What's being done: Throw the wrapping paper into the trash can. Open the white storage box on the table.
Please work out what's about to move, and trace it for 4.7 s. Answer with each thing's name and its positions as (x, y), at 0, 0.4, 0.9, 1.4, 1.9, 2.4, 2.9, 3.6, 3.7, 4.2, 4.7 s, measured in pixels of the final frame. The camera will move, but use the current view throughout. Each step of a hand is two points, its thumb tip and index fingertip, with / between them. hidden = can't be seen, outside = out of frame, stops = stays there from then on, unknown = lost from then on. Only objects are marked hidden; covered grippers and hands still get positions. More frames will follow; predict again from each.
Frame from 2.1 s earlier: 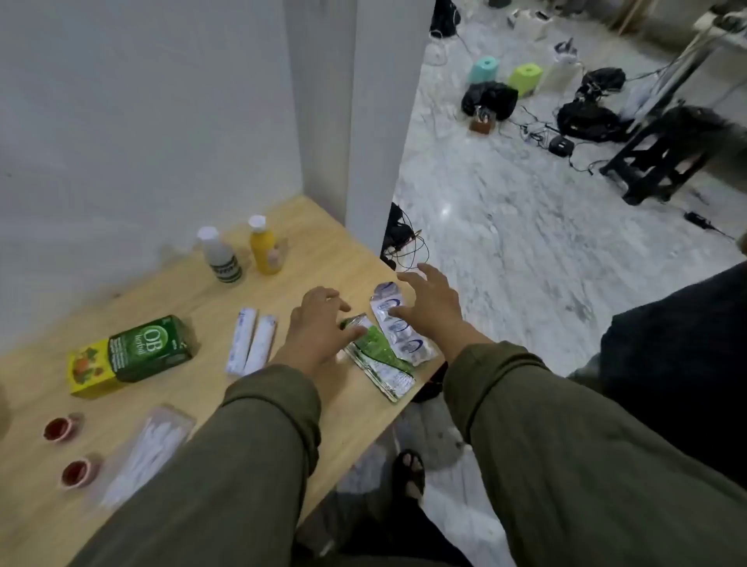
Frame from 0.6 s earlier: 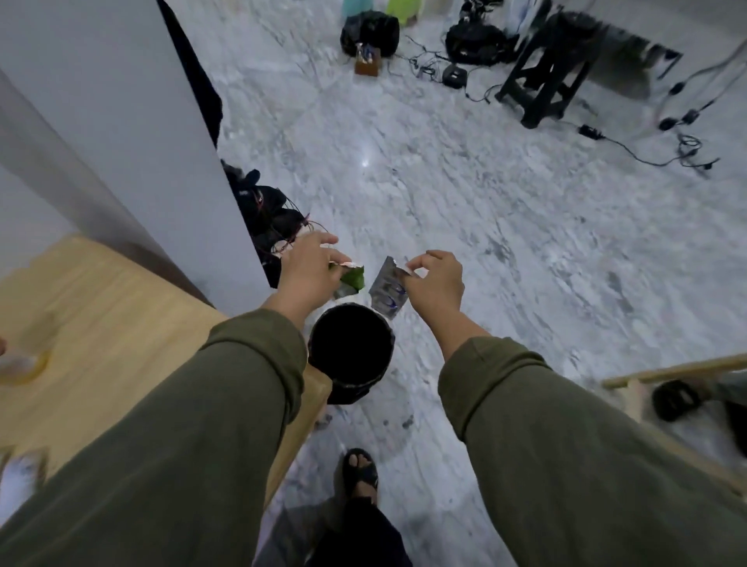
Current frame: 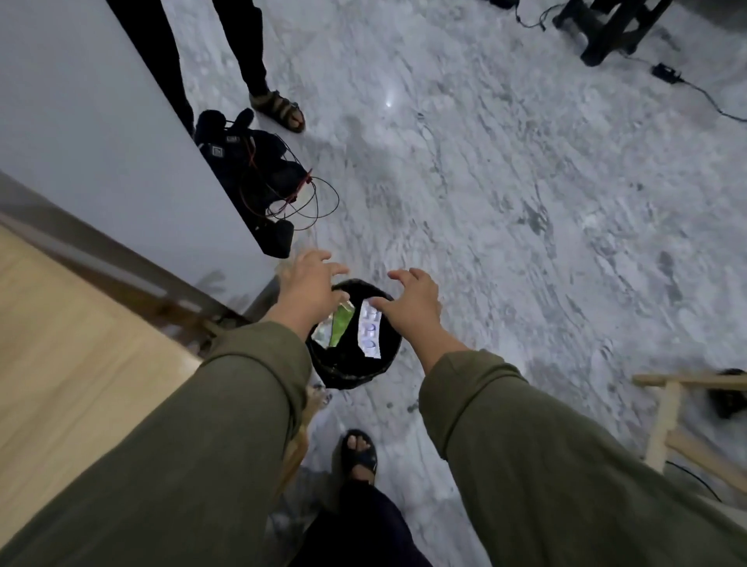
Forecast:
left hand: (348, 287)/(344, 262) (324, 277)/(311, 227) (85, 248)/(43, 141) unknown
right hand: (371, 294)/(389, 273) (347, 274)/(374, 242) (152, 253)/(196, 181) unknown

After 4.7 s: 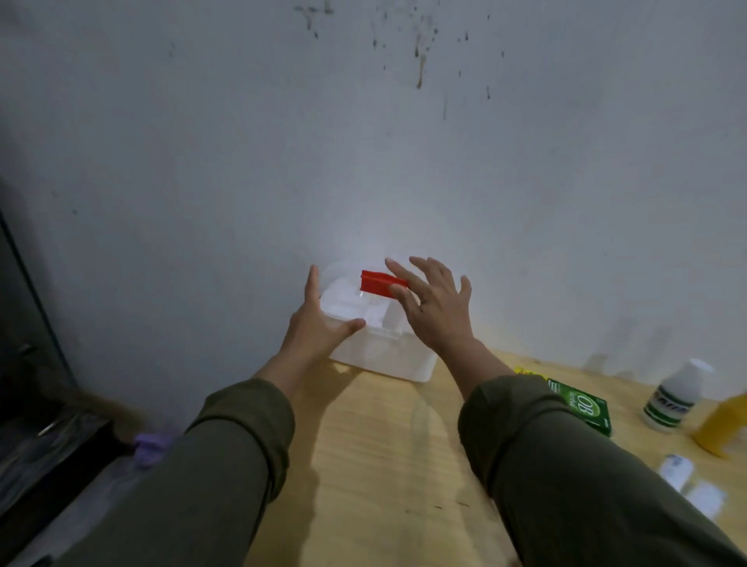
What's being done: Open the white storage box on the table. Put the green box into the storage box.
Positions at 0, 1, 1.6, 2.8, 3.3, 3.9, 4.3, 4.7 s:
clear storage box lid with red handle: (381, 284) (389, 245) (386, 249) (396, 252) stops
green and yellow carton: (567, 403) (567, 403) (567, 403) (567, 403) (567, 403) (552, 400) (563, 359) (514, 311)
left hand: (368, 318)/(318, 263) (352, 327)/(323, 259) (345, 335)/(317, 267) (433, 325)/(413, 275) (550, 407)/(533, 344) (527, 403)/(520, 353) (537, 363)/(527, 312) (459, 322)/(440, 263)
right hand: (394, 283)/(390, 257) (396, 220)/(400, 191) (394, 247)/(402, 210) (499, 297)/(508, 251) (599, 410)/(614, 353) (574, 427)/(580, 370) (584, 384)/(611, 310) (532, 323)/(575, 242)

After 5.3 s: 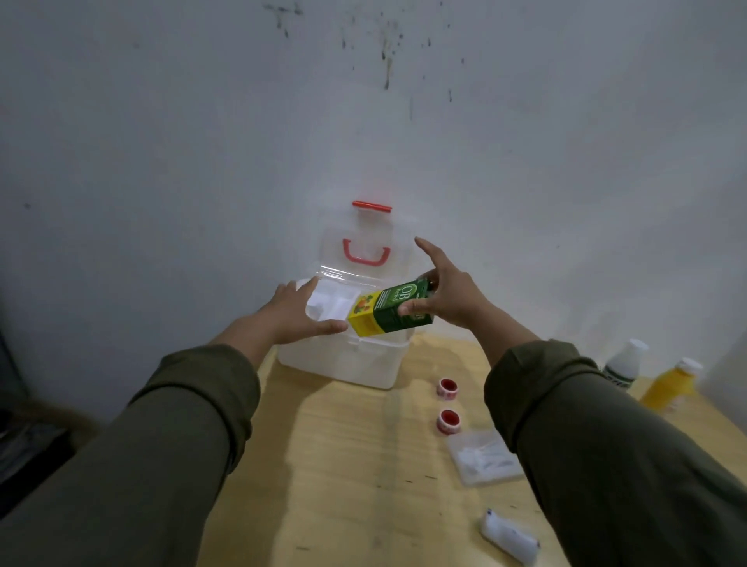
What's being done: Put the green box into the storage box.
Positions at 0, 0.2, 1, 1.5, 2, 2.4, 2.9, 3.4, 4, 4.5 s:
green and yellow carton: (390, 309) (387, 310) (368, 318) (359, 327) (359, 328) (357, 328) (359, 328) (358, 328) (358, 327) (354, 323)
left hand: (346, 326)/(314, 273) (345, 327)/(313, 273) (345, 330)/(313, 274) (345, 327)/(315, 273) (346, 329)/(314, 274) (346, 329)/(314, 274) (347, 330)/(315, 274) (346, 328)/(315, 272) (347, 328)/(314, 272) (377, 312)/(358, 270)
right hand: (398, 310)/(418, 239) (393, 308)/(414, 243) (362, 317)/(376, 274) (357, 295)/(369, 264) (364, 272)/(368, 256) (356, 267)/(358, 254) (357, 267)/(360, 258) (342, 272)/(351, 259) (348, 266)/(354, 255) (408, 298)/(418, 274)

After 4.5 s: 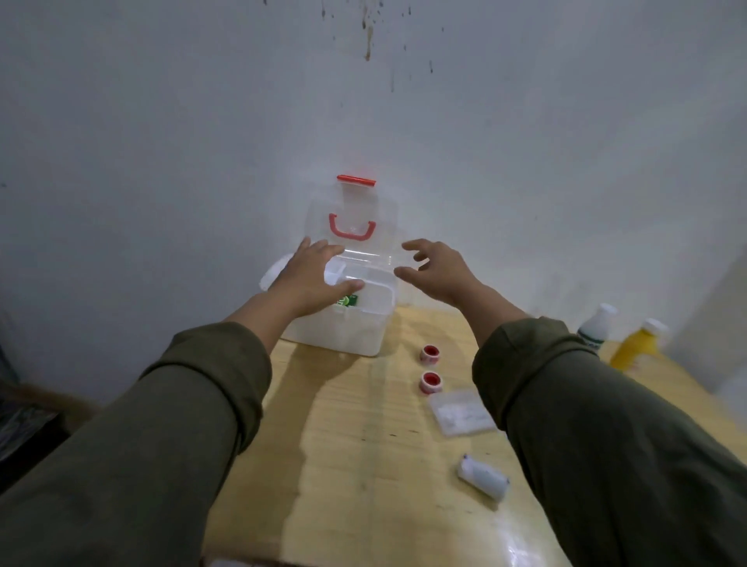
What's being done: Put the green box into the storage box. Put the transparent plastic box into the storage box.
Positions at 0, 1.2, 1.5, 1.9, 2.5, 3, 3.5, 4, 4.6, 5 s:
transparent plastic box of swabs: (463, 412) (484, 418) (501, 385) (467, 301) (385, 280) (361, 292) (362, 297) (363, 293) (372, 292) (373, 299)
left hand: (363, 281)/(344, 241) (464, 437)/(451, 386) (476, 402)/(469, 349) (444, 322)/(438, 266) (331, 304)/(305, 259) (329, 300)/(302, 259) (331, 301)/(302, 259) (330, 301)/(301, 258) (331, 301)/(302, 257) (331, 312)/(304, 260)
right hand: (393, 268)/(403, 245) (501, 436)/(487, 377) (514, 405)/(504, 344) (465, 318)/(471, 263) (385, 292)/(389, 258) (359, 305)/(362, 278) (357, 281)/(362, 285) (357, 262)/(372, 284) (371, 261)/(388, 285) (354, 266)/(381, 288)

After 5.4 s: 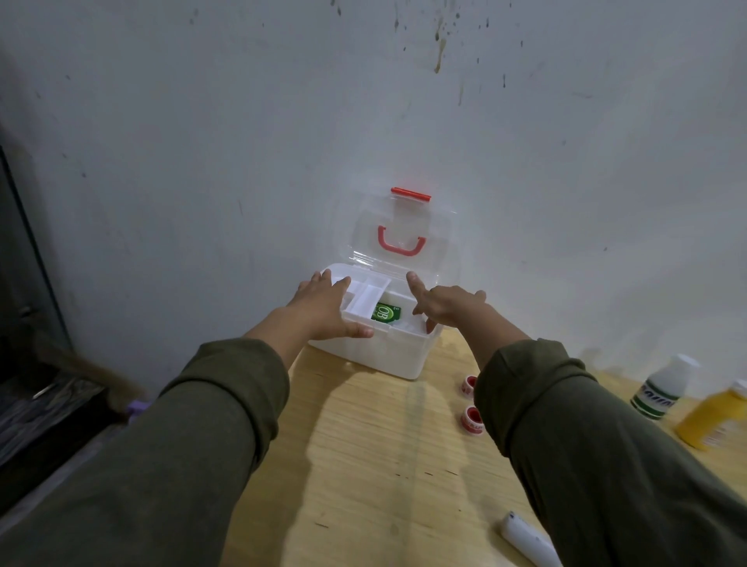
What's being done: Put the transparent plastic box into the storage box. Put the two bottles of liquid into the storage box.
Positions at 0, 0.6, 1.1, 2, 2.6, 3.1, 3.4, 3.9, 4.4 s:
left hand: (372, 332)/(347, 272) (372, 332)/(349, 272) (373, 336)/(350, 272) (372, 338)/(352, 273) (372, 338)/(353, 273) (373, 330)/(352, 273) (416, 304)/(400, 257) (626, 354)/(623, 314) (686, 383)/(692, 347)
right hand: (409, 270)/(418, 311) (418, 237)/(421, 244) (430, 252)/(420, 278) (424, 256)/(408, 279) (417, 260)/(394, 278) (401, 252)/(394, 271) (439, 278)/(453, 246) (696, 362)/(711, 318) outside

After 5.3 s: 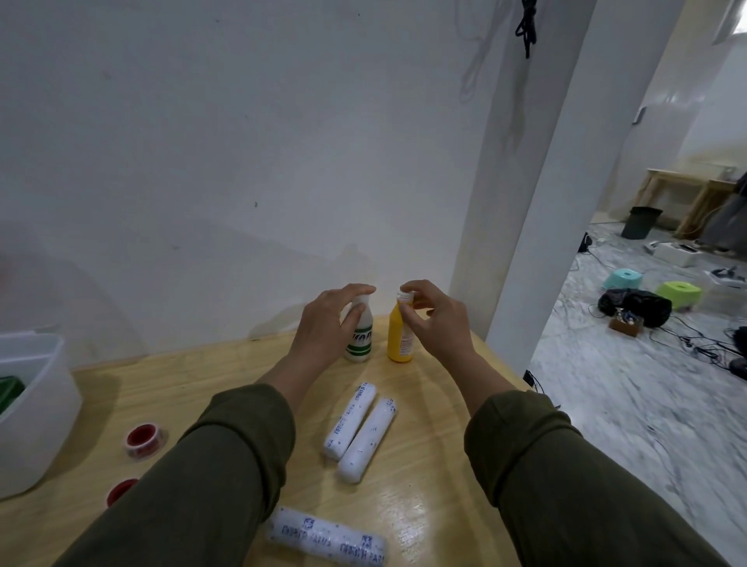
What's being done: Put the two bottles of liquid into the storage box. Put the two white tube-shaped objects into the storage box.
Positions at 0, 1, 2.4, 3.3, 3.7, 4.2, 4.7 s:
white bottle with green label: (360, 330) outside outside (5, 343) stops
yellow bottle with white cap: (402, 330) (84, 295) outside (1, 386) stops
left hand: (358, 303)/(372, 286) outside outside outside (113, 312)/(117, 273) (364, 405)/(367, 351) (362, 416)/(372, 372)
right hand: (401, 304)/(402, 291) (67, 240)/(78, 227) outside outside/(20, 301) (238, 356)/(266, 309) (375, 417)/(403, 377) (370, 427)/(387, 393)

